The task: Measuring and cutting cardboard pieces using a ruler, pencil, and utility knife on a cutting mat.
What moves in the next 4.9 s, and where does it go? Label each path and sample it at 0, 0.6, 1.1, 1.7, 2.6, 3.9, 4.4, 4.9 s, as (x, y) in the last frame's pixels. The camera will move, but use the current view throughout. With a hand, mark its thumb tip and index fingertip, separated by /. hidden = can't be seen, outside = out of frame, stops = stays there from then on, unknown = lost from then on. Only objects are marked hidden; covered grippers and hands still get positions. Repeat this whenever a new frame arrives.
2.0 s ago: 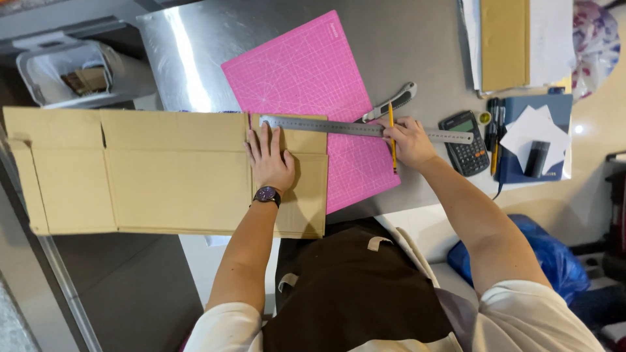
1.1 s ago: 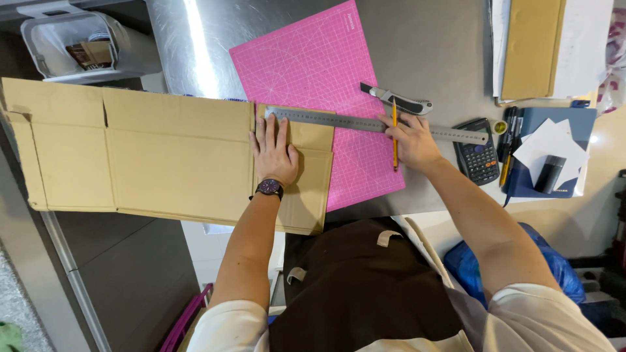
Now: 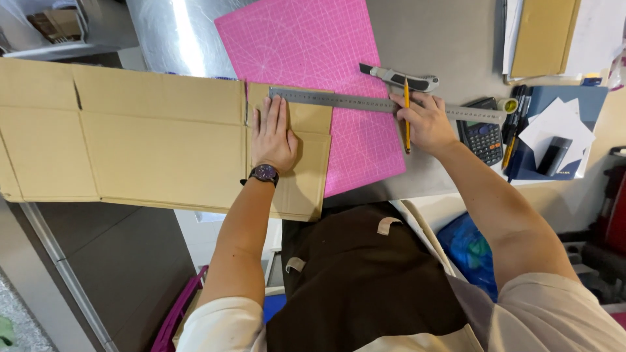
steel ruler: (387, 106) (387, 108) (386, 108) (386, 107) (387, 107) (374, 105) stops
yellow pencil: (407, 115) (407, 117) (407, 116) (407, 116) (407, 115) (270, 66) (265, 66) (341, 97)
right hand: (403, 111)/(402, 118) (400, 118)/(405, 124) (404, 116)/(403, 122) (403, 114)/(405, 123) (405, 114)/(404, 123) (262, 72)/(268, 77) (259, 67)/(266, 70) (334, 84)/(345, 90)

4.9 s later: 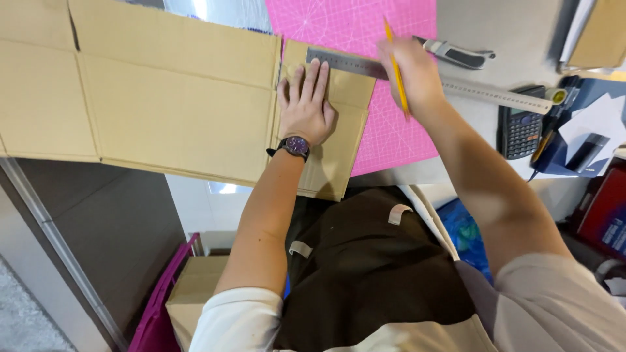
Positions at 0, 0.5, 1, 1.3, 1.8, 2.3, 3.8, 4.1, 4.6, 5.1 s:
steel ruler: (430, 81) (420, 104) (412, 121) (422, 112) (420, 104) (417, 102) (411, 101) stops
yellow pencil: (396, 68) (408, 118) (397, 136) (403, 127) (401, 119) (400, 115) (398, 114) stops
left hand: (328, 103)/(325, 66) (326, 104)/(323, 72) (325, 120)/(323, 102) (318, 107)/(319, 85) (319, 79)/(317, 64) (306, 82)/(315, 71) (302, 72)/(337, 78) stops
right hand: (391, 53)/(403, 60) (403, 105)/(401, 107) (393, 124)/(392, 127) (398, 114)/(396, 118) (393, 106)/(395, 113) (396, 98)/(396, 109) stops

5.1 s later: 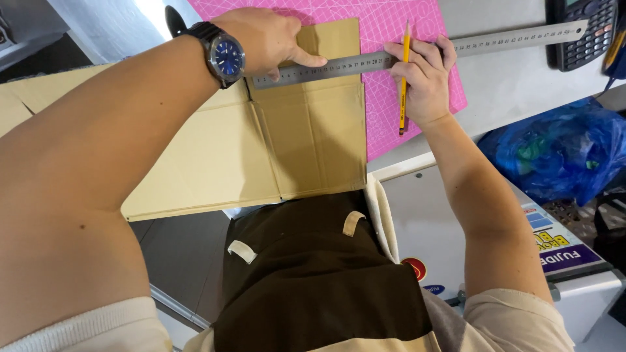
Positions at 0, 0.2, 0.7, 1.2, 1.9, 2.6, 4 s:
steel ruler: (418, 55) (419, 53) (423, 54) (425, 54) (423, 54) (419, 51) (383, 117)
yellow pencil: (404, 76) (405, 76) (404, 78) (403, 78) (318, 107) (311, 105) (394, 129)
left hand: (273, 73)/(323, 64) (274, 72)/(325, 65) (283, 72)/(320, 52) (273, 67)/(330, 63) (340, 67)/(293, 47) (313, 75)/(312, 46) (254, 106)/(224, 72)
right hand: (393, 58)/(397, 76) (396, 58)/(397, 76) (396, 58)/(396, 76) (400, 57)/(397, 76) (295, 99)/(296, 102) (287, 98)/(287, 98) (391, 122)/(393, 128)

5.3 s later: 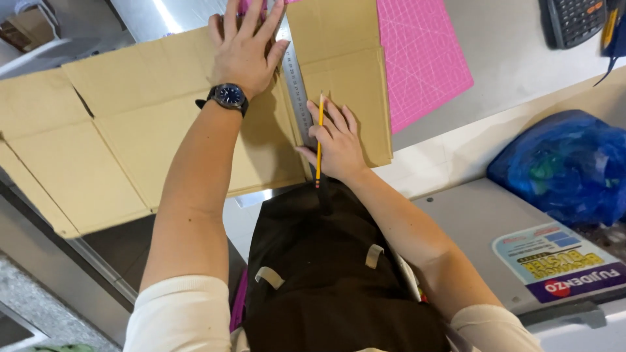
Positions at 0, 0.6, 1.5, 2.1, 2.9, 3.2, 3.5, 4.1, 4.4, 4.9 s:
steel ruler: (297, 93) (291, 68) (294, 66) (294, 71) (293, 69) (292, 67) (291, 64) (292, 70) stops
yellow pencil: (320, 140) (308, 129) (317, 124) (316, 126) (315, 25) (313, 25) (321, 66) (323, 80) (364, 76) (418, 43)
left hand: (286, 39)/(282, 1) (288, 53)/outside stops
right hand: (296, 145)/(316, 138) (296, 133)/(311, 132) (301, 132)/(311, 132) (301, 133)/(310, 133) (306, 27)/(298, 16) (304, 29)/(296, 17) (315, 68)/(307, 59) (316, 78)/(306, 68) (358, 60)/(356, 50) (366, 43)/(370, 25)

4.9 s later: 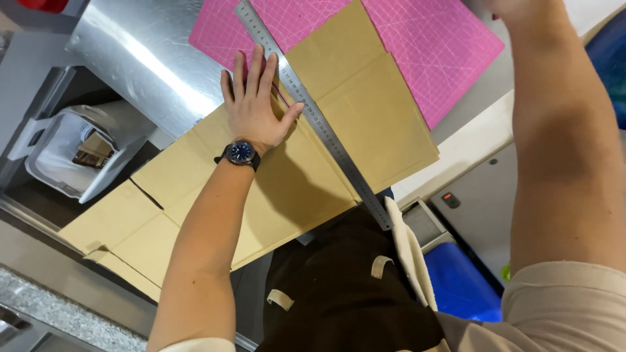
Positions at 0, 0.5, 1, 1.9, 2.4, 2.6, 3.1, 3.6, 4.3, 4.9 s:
steel ruler: (313, 113) (314, 117) (309, 111) (317, 122) (318, 121) (320, 119) (310, 110) (348, 68) (379, 73) (374, 63)
yellow pencil: (436, 40) outside stops
grey and black utility knife: hidden (364, 45) (306, 91) (330, 127) (332, 127) (332, 127) (359, 156) (404, 105) (405, 45) (402, 37)
left hand: (305, 103)/(273, 54) (303, 105)/(274, 55) (298, 107)/(273, 55) (300, 102)/(273, 51) (302, 101)/(274, 50) (303, 100)/(276, 51) (298, 106)/(259, 65) (345, 219)/(339, 182) (361, 116)/(328, 128) (359, 76)/(311, 103)
right hand: (374, 64)/(372, 44) (372, 58)/(372, 36) (311, 105)/(299, 69) (342, 144)/(322, 105) (344, 149)/(326, 108) (343, 148)/(324, 107) (352, 171)/(365, 153) (395, 126)/(412, 111) (418, 61)/(425, 35) (413, 51)/(414, 23)

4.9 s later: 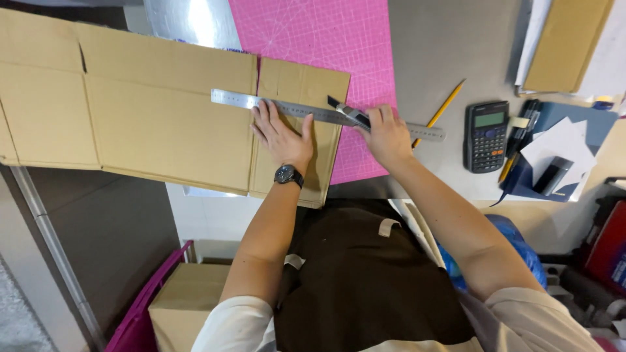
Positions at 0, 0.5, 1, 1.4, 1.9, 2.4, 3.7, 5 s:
grey and black utility knife: (356, 116) (358, 117) (362, 119) (361, 119) (335, 112) (311, 108) (328, 113) (307, 109)
right hand: (356, 130)/(367, 114) (357, 130)/(369, 115) (360, 130)/(370, 117) (360, 130)/(371, 116) (339, 125)/(330, 100) (316, 118)/(294, 105) (342, 118)/(304, 105) (322, 115)/(287, 102)

